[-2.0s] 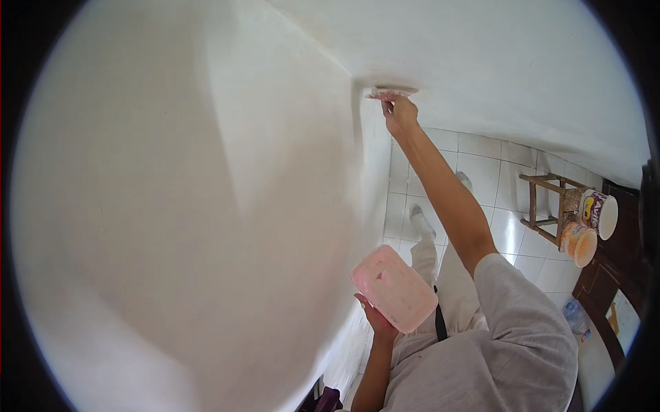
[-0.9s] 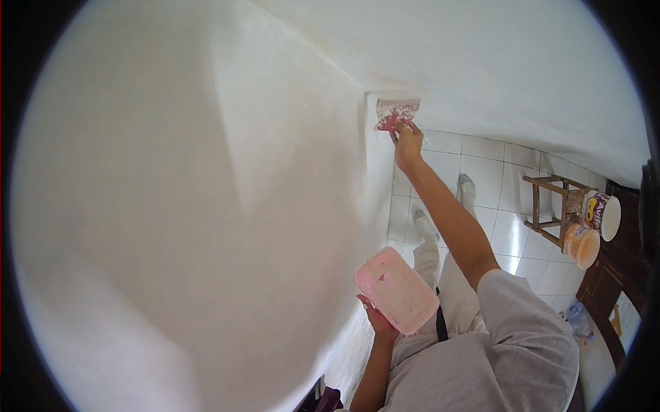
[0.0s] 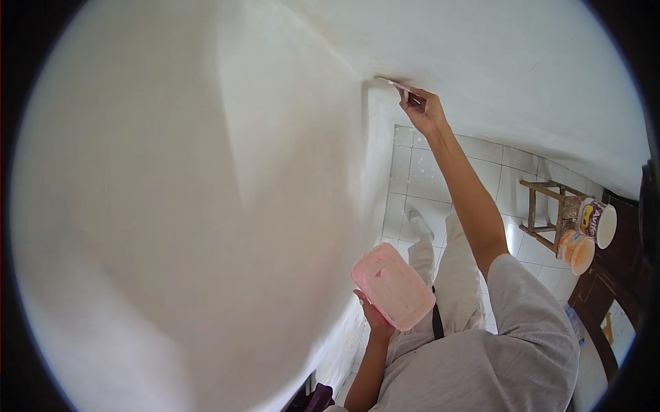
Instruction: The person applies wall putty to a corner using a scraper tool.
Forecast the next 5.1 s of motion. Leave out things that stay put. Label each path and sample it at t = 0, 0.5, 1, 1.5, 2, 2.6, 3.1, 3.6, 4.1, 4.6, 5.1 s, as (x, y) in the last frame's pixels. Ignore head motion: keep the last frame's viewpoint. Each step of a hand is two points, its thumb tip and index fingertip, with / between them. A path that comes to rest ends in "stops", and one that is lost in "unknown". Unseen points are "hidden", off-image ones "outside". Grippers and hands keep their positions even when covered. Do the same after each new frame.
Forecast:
red putty scraper: (400, 87) (428, 105) (403, 115) (428, 98) (425, 112) (421, 103) (426, 124) (418, 130) (449, 120) (420, 128) (429, 131)
right hand: (413, 90)/(404, 89) (427, 111)/(423, 107) (413, 118)/(407, 114) (443, 104)/(441, 104) (424, 117)/(424, 114) (429, 105)/(426, 103) (426, 128)/(425, 125) (426, 134)/(426, 130) (458, 128)/(456, 125) (427, 131)/(425, 128) (432, 140)/(432, 135)

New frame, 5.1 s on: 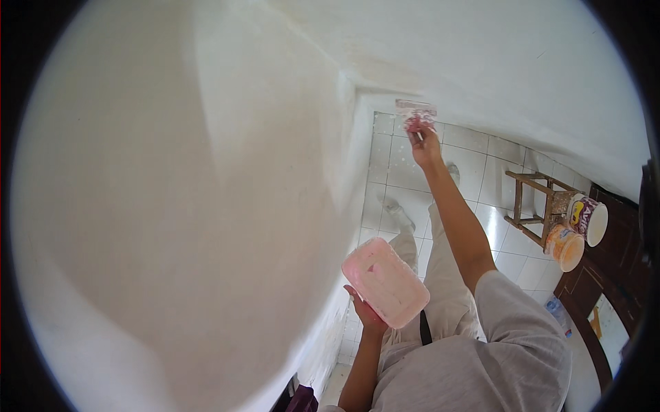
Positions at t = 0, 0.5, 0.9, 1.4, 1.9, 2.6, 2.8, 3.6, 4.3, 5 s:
pink plastic putty tub: (386, 283) (387, 281) (388, 280) (394, 281) (423, 255) (422, 260) (426, 269) (416, 321) (393, 308) (401, 309)
red putty scraper: (417, 115) (355, 91) (410, 92) (448, 138) (503, 317) (453, 350) (480, 340) (413, 401) (437, 345) (398, 113)
right hand: (420, 124)/(420, 119) (359, 111)/(366, 102) (401, 96)/(402, 92) (474, 174)/(468, 136) (525, 326)/(535, 297) (484, 352)/(495, 326) (504, 344)/(510, 313) (434, 398)/(437, 392) (449, 356)/(455, 338) (397, 117)/(398, 114)

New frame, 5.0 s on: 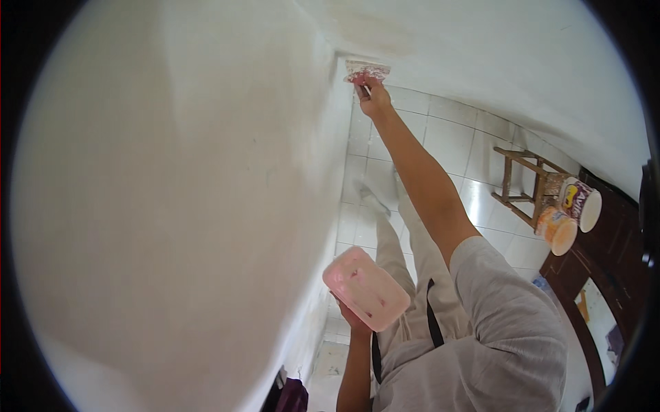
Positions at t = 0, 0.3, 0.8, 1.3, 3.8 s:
pink plastic putty tub: (366, 289) (352, 289) (349, 284) (348, 285) hidden
red putty scraper: (366, 72) (375, 64) (360, 78) (364, 83) (381, 89)
left hand: (334, 290)/(352, 270) (326, 288)/(339, 270) stops
right hand: (365, 76)/(366, 74) (376, 75)/(377, 72) (358, 80)/(358, 77) (370, 88)/(371, 86) (377, 93)/(380, 89)

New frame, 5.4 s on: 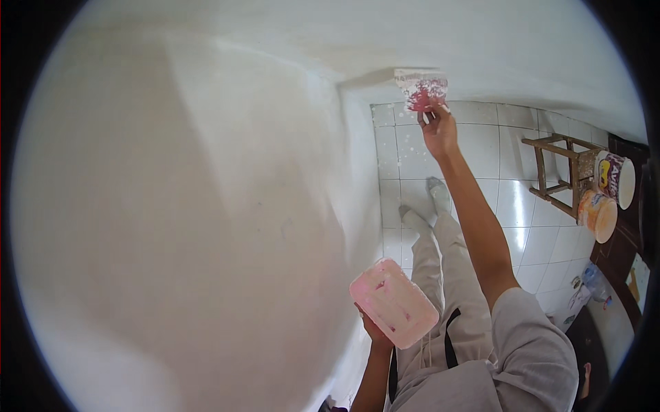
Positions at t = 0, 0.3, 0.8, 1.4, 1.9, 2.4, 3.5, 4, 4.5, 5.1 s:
pink plastic putty tub: (394, 304) (395, 304) (397, 302) (395, 302) (391, 302) (392, 302) (399, 297) (392, 301) (394, 297) (381, 375)
red putty scraper: (422, 89) (400, 90) (399, 99) (421, 99) (416, 91) (430, 79) (429, 103) (400, 93) (380, 63) outside
left hand: (356, 307)/(376, 289) (358, 307)/(377, 289) (357, 307)/(377, 288) (356, 309)/(377, 288) (353, 310)/(372, 290) (353, 307)/(375, 288) (361, 301)/(383, 282) (353, 306)/(375, 286) (357, 303)/(378, 283) (346, 384)/(366, 351)
right hand: (427, 103)/(427, 98) (401, 95)/(401, 89) (408, 98)/(400, 95) (430, 105)/(427, 102) (426, 99)/(424, 96) (443, 88)/(440, 83) (434, 103)/(434, 98) (408, 103)/(409, 99) (397, 68)/(393, 65) outside

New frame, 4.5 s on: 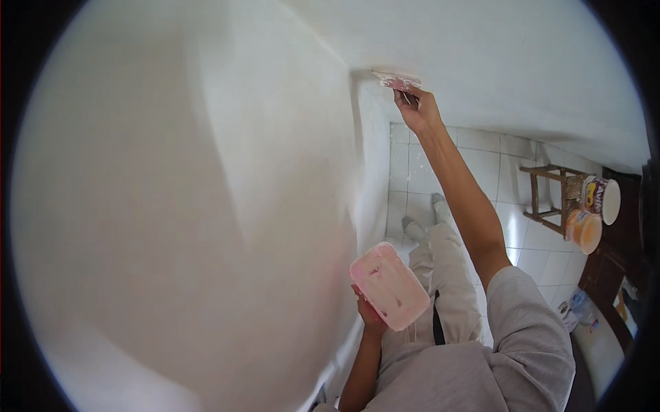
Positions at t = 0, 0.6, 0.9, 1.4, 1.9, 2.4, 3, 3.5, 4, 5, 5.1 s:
pink plastic putty tub: (389, 286) (376, 340) (392, 406) (438, 383) (433, 353) (428, 332) (423, 332) (422, 328) (392, 345) (396, 341) (396, 341)
red putty scraper: (398, 81) (460, 385) outside outside (441, 376) (448, 369) (444, 392) (478, 358) (444, 226) (412, 134) (417, 132)
left hand: (354, 288)/(375, 272) (343, 344)/(366, 307) outside/(368, 373) (369, 399)/(447, 349) (374, 368)/(439, 318) (364, 339)/(426, 298) (366, 343)/(420, 300) (364, 339)/(413, 298) (360, 363)/(377, 335) (367, 348)/(385, 329) unknown
right hand: (412, 88)/(408, 85) (494, 387)/(498, 376) outside outside/(475, 405) (459, 375)/(464, 355) (470, 367)/(474, 346) (462, 395)/(466, 393) (503, 364)/(502, 348) (454, 230)/(449, 225) (414, 132)/(416, 130) (418, 133)/(417, 130)

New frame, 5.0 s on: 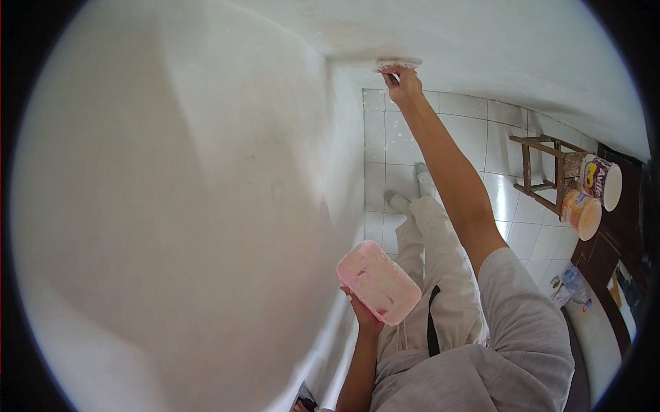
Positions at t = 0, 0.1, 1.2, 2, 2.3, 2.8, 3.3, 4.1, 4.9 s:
pink plastic putty tub: (378, 283) (378, 282) (377, 273) (374, 273) (374, 274) (374, 273) (370, 267) (368, 263) (366, 259)
red putty scraper: (397, 66) (400, 59) (405, 79) (387, 70) (415, 87) (365, 63) (393, 47) (363, 49) (422, 84)
right hand: (399, 64)/(400, 63) (400, 59)/(400, 58) (407, 82)/(405, 81) (399, 71)/(396, 71) (424, 87)/(421, 85) (369, 72)/(369, 80) (380, 50)/(385, 52) (363, 64)/(368, 63) (430, 87)/(427, 85)

